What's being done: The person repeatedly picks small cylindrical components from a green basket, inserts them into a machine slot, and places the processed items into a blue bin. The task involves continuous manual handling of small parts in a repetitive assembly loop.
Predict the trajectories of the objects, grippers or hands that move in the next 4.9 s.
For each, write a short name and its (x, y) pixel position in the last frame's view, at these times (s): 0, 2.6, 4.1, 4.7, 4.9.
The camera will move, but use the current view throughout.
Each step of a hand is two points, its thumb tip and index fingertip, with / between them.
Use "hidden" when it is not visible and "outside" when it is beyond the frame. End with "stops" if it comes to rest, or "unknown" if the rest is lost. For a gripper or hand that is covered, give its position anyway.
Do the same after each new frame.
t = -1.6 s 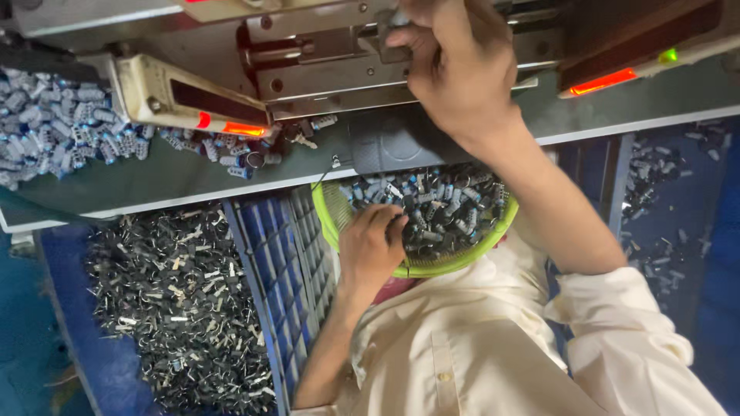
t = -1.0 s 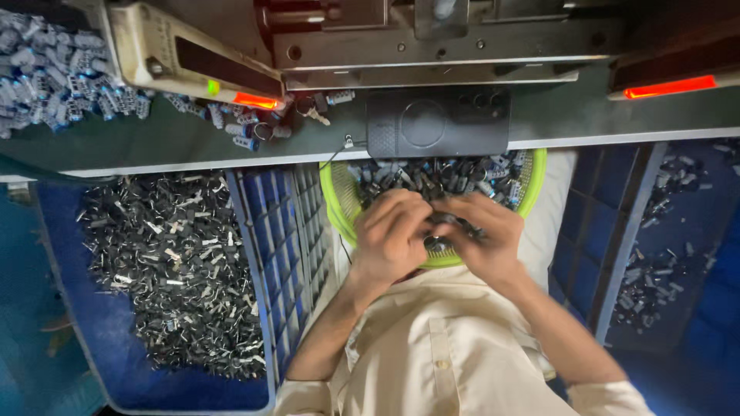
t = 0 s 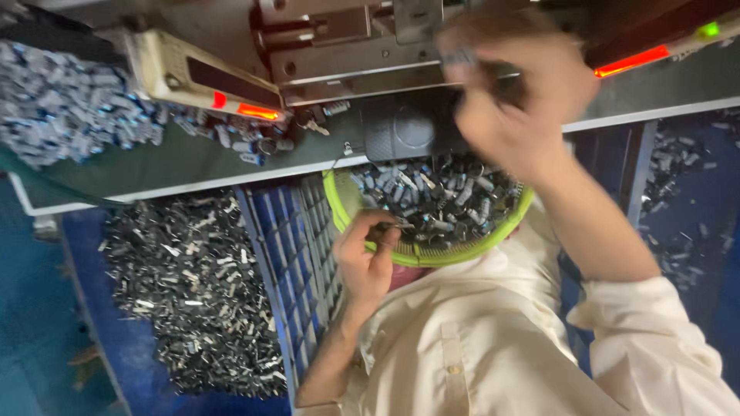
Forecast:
gray lock cylinder with blue cap: hidden hidden (472, 218) (527, 27) (527, 72)
black-headed keys on ring: hidden hidden (461, 227) (414, 220) (398, 226)
left hand: (395, 229)/(389, 224) (155, 310)/(196, 322) (435, 229)/(443, 211) (418, 230)/(421, 214) (415, 228)/(415, 219)
right hand: (464, 55)/(481, 50) (465, 57)/(452, 55) (479, 215)/(492, 202) (528, 45)/(588, 4) (508, 85)/(548, 4)

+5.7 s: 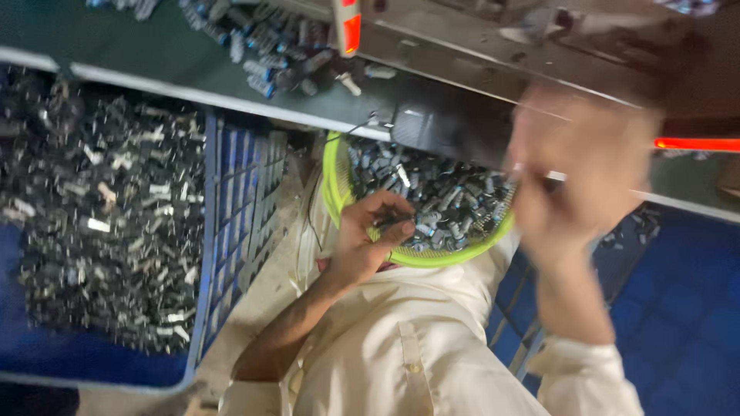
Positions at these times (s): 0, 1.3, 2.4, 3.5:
left hand: (411, 227)/(408, 213) (403, 232)/(409, 213) (433, 233)/(425, 223) (376, 231)/(383, 239)
right hand: (521, 154)/(523, 160) (580, 8)/(616, 6) (448, 228)/(463, 225) (546, 73)/(529, 74)

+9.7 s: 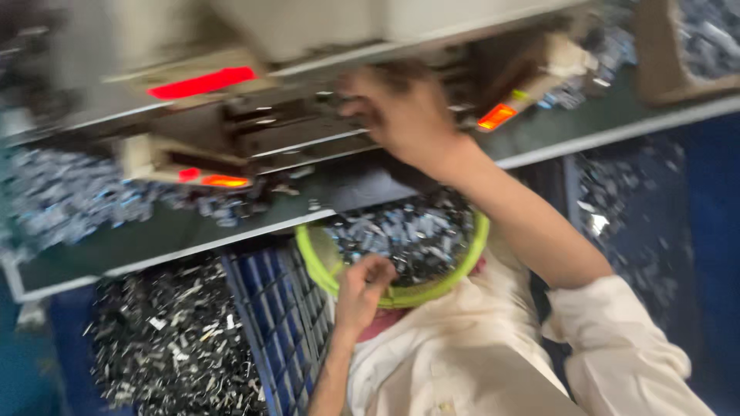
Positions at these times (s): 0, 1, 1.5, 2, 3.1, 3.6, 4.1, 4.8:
gray lock cylinder with blue cap: hidden (417, 258) (425, 259) (447, 185) (368, 94) hidden hidden hidden
gray lock cylinder with blue cap: hidden hidden hidden hidden (406, 275) (401, 276) (404, 219) (380, 115)
black-headed keys on ring: hidden (401, 258) (391, 264) (356, 255) hidden hidden hidden hidden
left hand: (396, 268)/(394, 272) (401, 260)/(396, 256) (407, 262)/(403, 257) (357, 259)/(361, 248) (397, 265)/(385, 262) (385, 282)/(379, 276) (312, 282)/(323, 255) (386, 227)/(374, 240)
right hand: (357, 106)/(341, 85) (426, 249)/(424, 240) (420, 262)/(433, 244) (429, 188)/(447, 172) (413, 280)/(412, 260) (403, 279)/(404, 257) (408, 227)/(420, 209) (386, 115)/(394, 107)

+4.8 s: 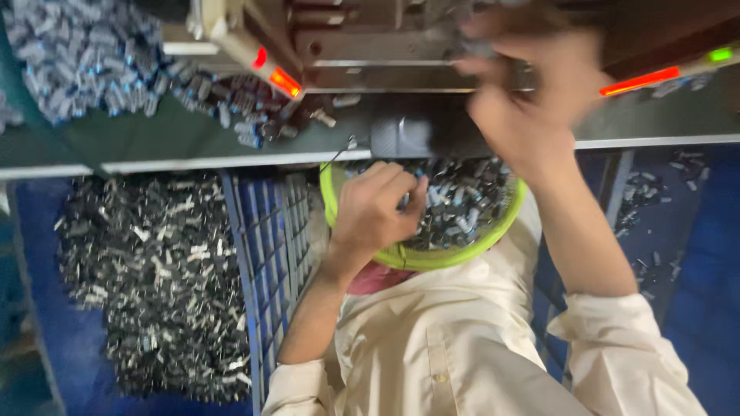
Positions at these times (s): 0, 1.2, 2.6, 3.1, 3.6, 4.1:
gray lock cylinder with blue cap: hidden hidden (485, 159) (452, 12) (460, 15) (460, 15)
left hand: (421, 185)/(406, 196) (483, 220)/(482, 210) (408, 237)/(407, 229) (375, 248)/(399, 249) (417, 231)/(408, 214) (412, 242)/(407, 232)

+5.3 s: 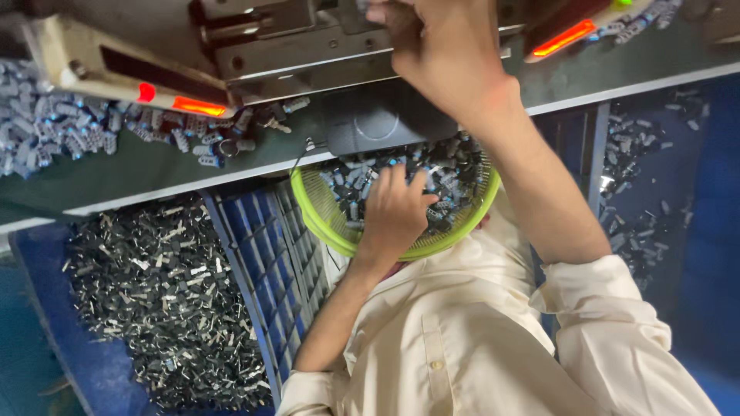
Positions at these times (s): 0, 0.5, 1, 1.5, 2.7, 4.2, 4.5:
gray lock cylinder with blue cap: (363, 5) (354, 18) hidden hidden hidden hidden hidden
gray lock cylinder with blue cap: hidden hidden (439, 214) (445, 188) hidden hidden hidden
black-headed keys on ring: hidden hidden (407, 219) (376, 215) hidden hidden hidden
left hand: (436, 196)/(422, 179) (437, 211)/(431, 194) (429, 222)/(420, 212) (376, 218)/(374, 208) (406, 222)/(394, 209) (389, 184)/(399, 159) (387, 162)/(399, 139)
right hand: (417, 29)/(377, 8) (450, 213)/(452, 189) (453, 208)/(461, 201) (444, 183)/(453, 166) (431, 212)/(432, 207) outside (430, 34)/(400, 29)

